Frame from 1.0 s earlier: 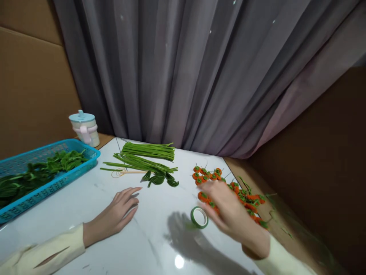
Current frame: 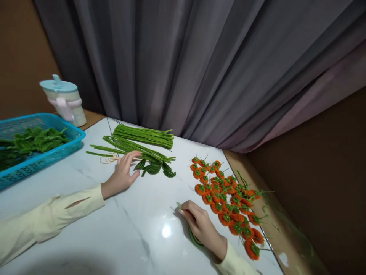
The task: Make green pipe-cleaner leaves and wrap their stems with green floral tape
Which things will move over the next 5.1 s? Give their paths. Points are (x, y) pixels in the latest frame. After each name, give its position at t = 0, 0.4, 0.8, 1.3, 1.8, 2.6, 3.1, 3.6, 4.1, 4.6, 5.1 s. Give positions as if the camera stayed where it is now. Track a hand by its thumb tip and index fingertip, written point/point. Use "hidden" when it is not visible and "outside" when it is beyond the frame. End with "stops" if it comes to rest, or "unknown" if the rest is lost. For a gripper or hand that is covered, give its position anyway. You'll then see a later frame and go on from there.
green floral tape roll: (196, 237) (198, 226) (203, 220) (206, 231) (209, 243) (212, 244) (212, 240) stops
green pipe-cleaner leaf: (140, 164) (140, 164) (140, 164) (140, 164) (144, 167) (151, 173) (174, 192) (176, 202) (176, 204) (179, 205) (180, 205)
left hand: (139, 168)/(142, 156) (151, 193)/(161, 186) (204, 239)/(204, 226) (217, 245)/(215, 246) (157, 179)/(166, 176) (159, 173)/(161, 177) (182, 197)/(181, 197) (180, 206)/(179, 207) (179, 206)/(184, 204) (177, 206)/(189, 206) (181, 206)/(188, 207)
right hand: (184, 210)/(182, 216) (189, 202)/(186, 206) (206, 200)/(201, 203) (202, 214)/(194, 218) (191, 203)/(186, 209) (191, 205)/(185, 212) (193, 204)/(188, 206) (190, 203)/(192, 200) (189, 203)/(186, 205) (190, 204)/(187, 204) (190, 206)/(188, 206)

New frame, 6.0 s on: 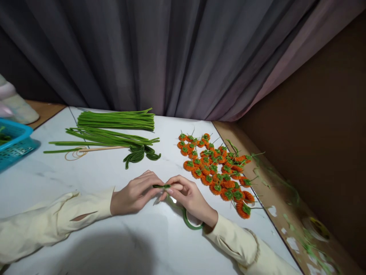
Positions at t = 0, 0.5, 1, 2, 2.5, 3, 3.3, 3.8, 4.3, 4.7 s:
left hand: (159, 188)/(165, 187) (159, 185)/(164, 179) (161, 189)/(167, 187) (159, 190)/(166, 187) (159, 188)/(166, 187) (160, 192)/(169, 190) (161, 192)/(169, 188) (160, 190)/(168, 186) (160, 186)/(164, 186) (162, 186)/(164, 189)

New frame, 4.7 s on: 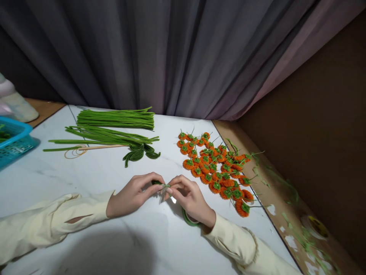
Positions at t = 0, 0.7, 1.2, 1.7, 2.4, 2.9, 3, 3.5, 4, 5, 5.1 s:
green floral tape roll: (191, 215) (193, 218) (199, 205) (195, 204) (191, 203) hidden hidden hidden hidden hidden hidden
green pipe-cleaner leaf: (158, 183) (159, 185) (157, 187) (150, 198) (146, 204) (150, 196) (154, 187) (156, 195) (145, 206) (152, 179) (153, 181)
left hand: (161, 184)/(163, 187) (161, 184)/(163, 190) (161, 187)/(161, 196) (154, 197)/(157, 200) (150, 201)/(152, 207) (159, 189)/(158, 192) (161, 190)/(160, 186) (158, 190)/(154, 199) (158, 202)/(158, 204) (155, 195)/(158, 201) (153, 189)/(157, 200)
right hand: (167, 189)/(169, 190) (167, 192)/(169, 196) (171, 199)/(165, 202) (164, 206)/(160, 204) (161, 209)/(157, 205) (167, 200)/(162, 203) (170, 195)/(162, 198) (168, 195)/(162, 199) (171, 203)/(160, 205) (170, 199)/(161, 201) (169, 197)/(161, 200)

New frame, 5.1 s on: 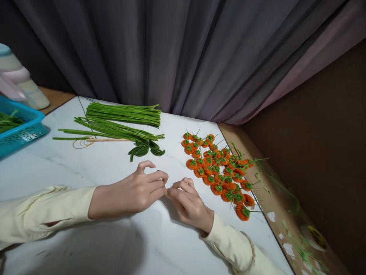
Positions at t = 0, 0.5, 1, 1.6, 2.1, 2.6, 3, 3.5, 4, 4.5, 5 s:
green pipe-cleaner leaf: (158, 177) (160, 188) (159, 184) (159, 179) (159, 191) (159, 192) (159, 196) (154, 200) (149, 204) (157, 198) (157, 186)
left hand: (158, 186)/(161, 196) (161, 185)/(163, 194) (164, 186)/(164, 190) (167, 181)/(165, 184) (166, 188)/(165, 191) (166, 189)/(164, 193) (169, 190)/(166, 195) (161, 184)/(167, 187) (162, 193)/(161, 198) (169, 197)/(165, 188) (160, 197)/(169, 206)
right hand: (173, 195)/(166, 197) (172, 194)/(165, 191) (174, 192)/(167, 191) (170, 189)/(167, 186) (169, 190)/(168, 192) (168, 191)/(165, 193) (176, 194)/(166, 191) (172, 187)/(167, 189) (173, 198)/(163, 195) (172, 193)/(164, 193) (170, 193)/(169, 202)

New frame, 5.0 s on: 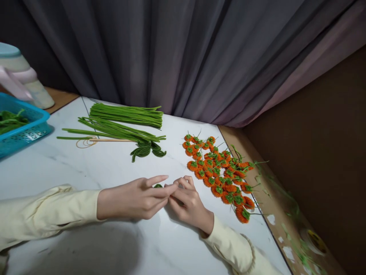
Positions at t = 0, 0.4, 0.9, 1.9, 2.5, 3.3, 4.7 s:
green pipe-cleaner leaf: (158, 186) (160, 173) (160, 192) (156, 199) (155, 205) stops
left hand: (161, 197)/(170, 206) (163, 192)/(167, 197) (165, 189)/(161, 200) (175, 185)/(164, 198) (176, 188)/(165, 205) (174, 190)/(161, 207) (166, 192)/(157, 204)
right hand: (171, 194)/(170, 202) (169, 191)/(165, 193) (170, 191)/(167, 195) (171, 193)/(171, 196) (170, 200)/(171, 202) (168, 198)/(166, 203) (168, 197)/(168, 207)

